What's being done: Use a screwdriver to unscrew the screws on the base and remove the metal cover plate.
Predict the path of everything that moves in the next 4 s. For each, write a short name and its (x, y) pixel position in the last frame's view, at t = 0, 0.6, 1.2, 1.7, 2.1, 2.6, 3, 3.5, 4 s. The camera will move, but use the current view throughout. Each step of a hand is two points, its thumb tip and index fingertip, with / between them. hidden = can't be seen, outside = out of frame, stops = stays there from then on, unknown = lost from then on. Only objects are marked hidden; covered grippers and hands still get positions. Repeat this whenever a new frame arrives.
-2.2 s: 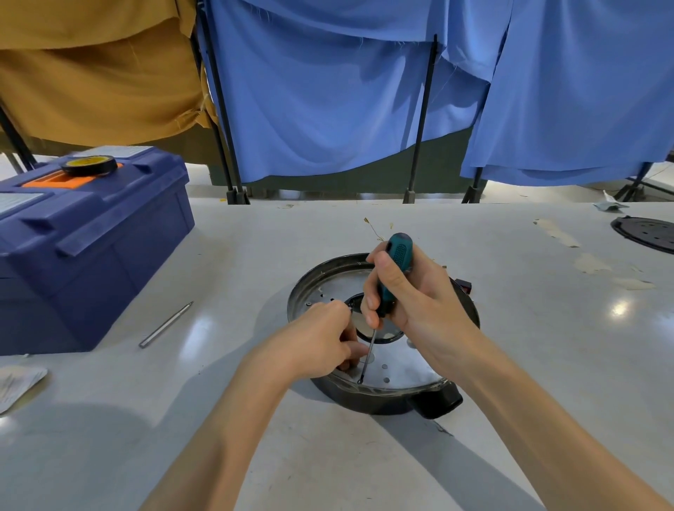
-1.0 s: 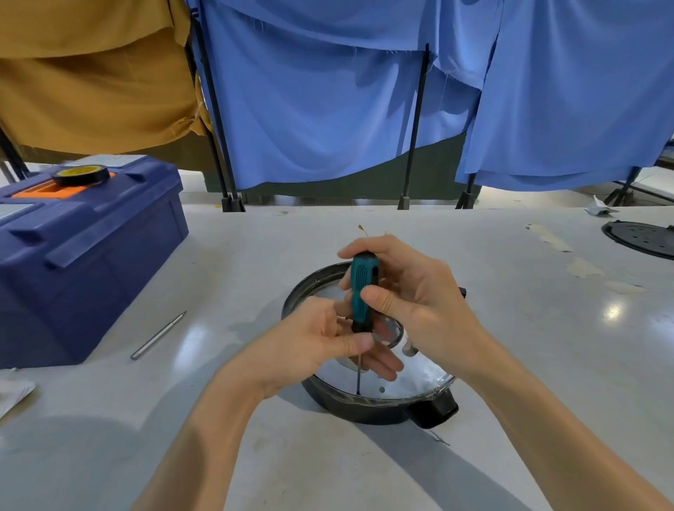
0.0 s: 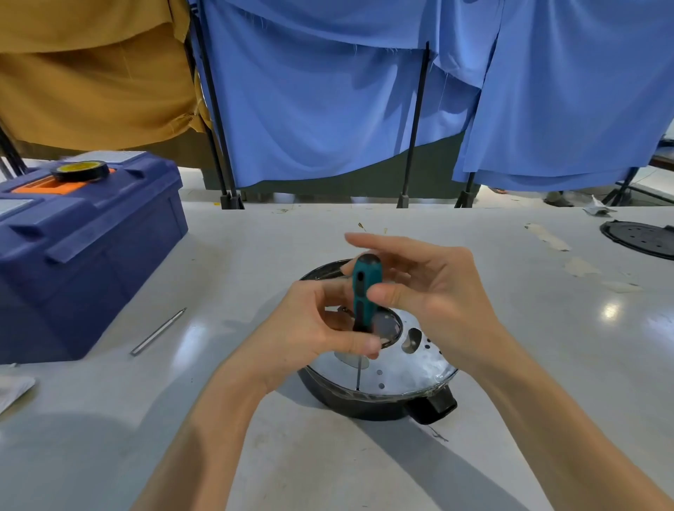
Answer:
teal-handled screwdriver: (363, 319) (364, 324) (365, 327) (361, 324) (367, 320) (359, 317) (443, 266) (428, 334) (429, 336)
left hand: (380, 340)/(377, 313) (379, 341)/(383, 312) (370, 333)/(390, 320) (384, 350)/(389, 313) (383, 337)/(389, 307) (379, 342)/(393, 319) (362, 385)/(355, 378) (354, 381)/(358, 377) (361, 382)/(356, 377)
right hand: (365, 290)/(349, 244) (355, 300)/(344, 259) (365, 292)/(345, 260) (363, 290)/(347, 247) (375, 285)/(352, 246) (359, 298)/(351, 252) (453, 219)/(432, 198) (372, 328)/(356, 333) (377, 330)/(379, 329)

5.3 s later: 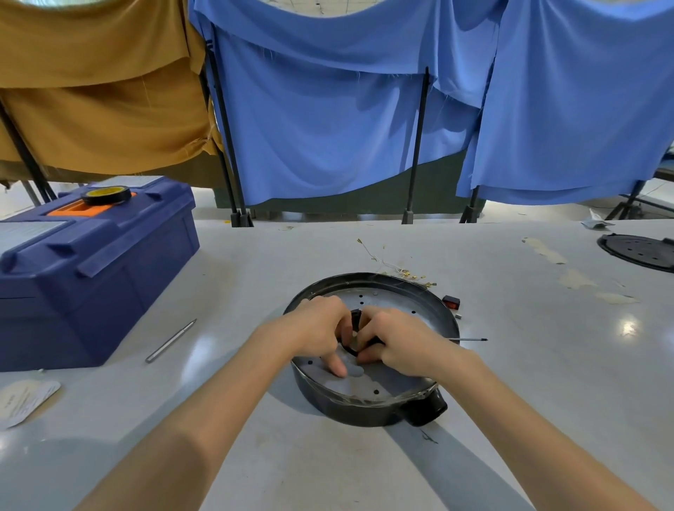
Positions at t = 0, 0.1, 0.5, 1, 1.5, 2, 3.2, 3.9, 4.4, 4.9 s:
teal-handled screwdriver: (413, 339) (411, 336) (457, 317) (442, 318) (450, 269) (462, 286) (438, 286) (442, 288) (426, 288) (430, 293)
round black appliance base with perforated metal plate: (372, 347) (370, 345) (344, 346) (321, 379) (360, 393) stops
small silver screw: hidden hidden hidden (403, 369) (423, 345) stops
left hand: (348, 375)/(348, 340) (350, 376)/(354, 330) (343, 388)/(328, 354) (388, 379)/(329, 358) (420, 361)/(386, 338) (421, 367)/(409, 328) (429, 289)/(441, 286) (435, 295)/(442, 289) (430, 294)/(432, 290) (446, 304)/(436, 282)
right hand: (354, 354)/(351, 355) (356, 356)/(352, 358) (387, 310)/(394, 310) (387, 321)/(399, 323) (424, 262)/(426, 230) (466, 241)/(468, 236) (450, 250)/(432, 236) (433, 253)/(431, 228) (419, 257)/(417, 239) (407, 264)/(411, 235)

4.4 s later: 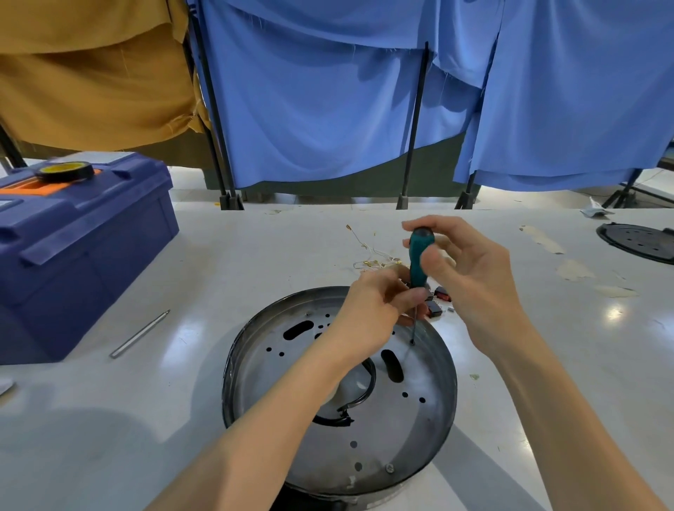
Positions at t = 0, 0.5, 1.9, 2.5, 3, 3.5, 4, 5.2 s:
teal-handled screwdriver: (417, 282) (421, 288) (419, 289) (421, 283) (423, 290) (421, 285) (422, 287) (467, 343)
left hand: (422, 289)/(424, 284) (439, 300)/(429, 275) (435, 303)/(428, 272) (427, 288)/(428, 286) (442, 303)/(427, 280) (431, 291)/(441, 277) (432, 294)/(434, 294) (391, 333)/(406, 327)
right hand: (410, 248)/(409, 228) (396, 256)/(402, 223) (398, 256)/(401, 226) (424, 252)/(411, 228) (400, 259)/(403, 226) (422, 257)/(419, 215) (425, 255)/(413, 226) (426, 320)/(438, 330)

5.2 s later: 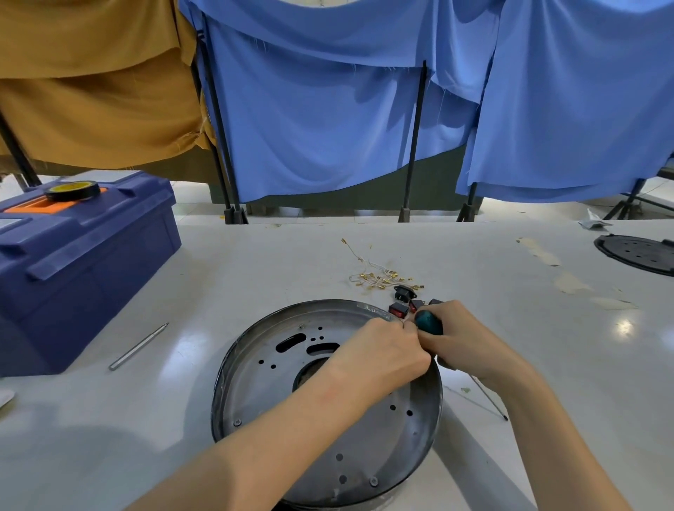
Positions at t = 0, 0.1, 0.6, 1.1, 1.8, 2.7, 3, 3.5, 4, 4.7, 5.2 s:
teal-handled screwdriver: (456, 356) (458, 358) (465, 366) (470, 367) (473, 371) stops
left hand: (380, 346)/(396, 340) (383, 346)/(402, 339) (396, 346)/(415, 338) (404, 355)/(415, 348) (408, 349)/(420, 331) (394, 341)/(385, 358) (408, 359)/(406, 357) (404, 352)/(399, 364) (401, 353)/(395, 369) (413, 367)/(410, 358) (404, 355)/(408, 352)

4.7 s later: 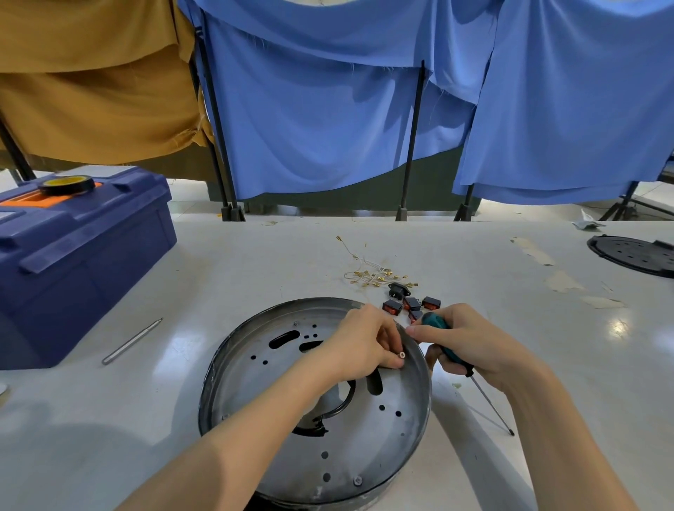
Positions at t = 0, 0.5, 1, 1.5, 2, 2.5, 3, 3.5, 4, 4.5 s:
teal-handled screwdriver: (465, 367) (466, 368) (467, 368) (467, 369) (468, 369) (462, 352) (489, 351) (467, 360) (466, 295) (340, 288)
small silver screw: (401, 355) (399, 349) hidden hidden hidden (415, 303) (446, 301) (430, 337) stops
left hand: (404, 362)/(402, 354) (396, 351)/(399, 347) (396, 344)/(399, 343) (407, 340)/(404, 333) (395, 310)/(383, 310) (394, 295)/(405, 298) (367, 295)/(387, 270) (322, 333)/(323, 284) (266, 321)/(280, 317) (265, 319)/(280, 324)
right hand: (403, 332)/(410, 347) (404, 332)/(412, 347) (406, 332)/(416, 348) (404, 332)/(414, 345) (403, 332)/(411, 346) (417, 294)/(410, 324) (453, 301)/(453, 307) (432, 331)/(444, 332) (492, 263)/(449, 276) (340, 265)/(344, 286)

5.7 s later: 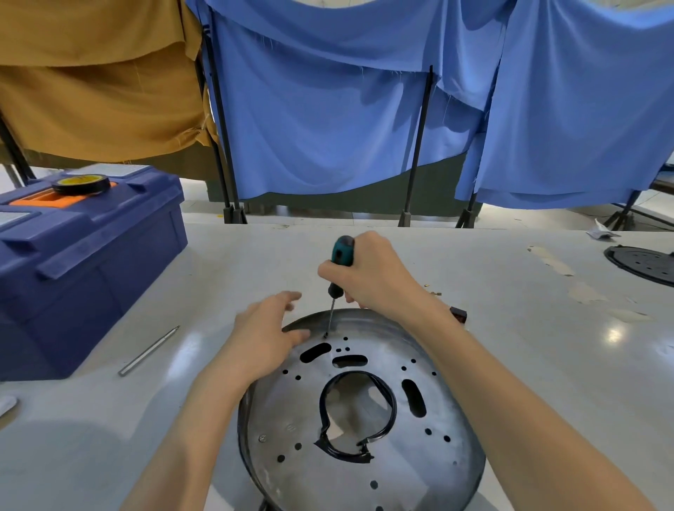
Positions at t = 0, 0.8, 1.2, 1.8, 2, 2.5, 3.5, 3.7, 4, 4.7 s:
teal-handled screwdriver: (336, 287) (322, 277) (326, 279) stops
left hand: (309, 326)/(303, 291) (326, 275)/(325, 280) (332, 281)/(331, 282) (326, 278)/(339, 275) (335, 281)/(330, 285) (341, 289)/(335, 279) (336, 278)/(343, 283) (339, 283)/(331, 284) (329, 283)/(336, 284) (325, 280)/(340, 281)
right hand: (326, 268)/(348, 278) (316, 247)/(317, 224) (315, 254)/(317, 223) (334, 247)/(323, 216) (312, 253)/(314, 227) (310, 254)/(317, 218) (343, 253)/(327, 220) (313, 256)/(313, 226) (336, 249)/(324, 227) (335, 255)/(328, 212)

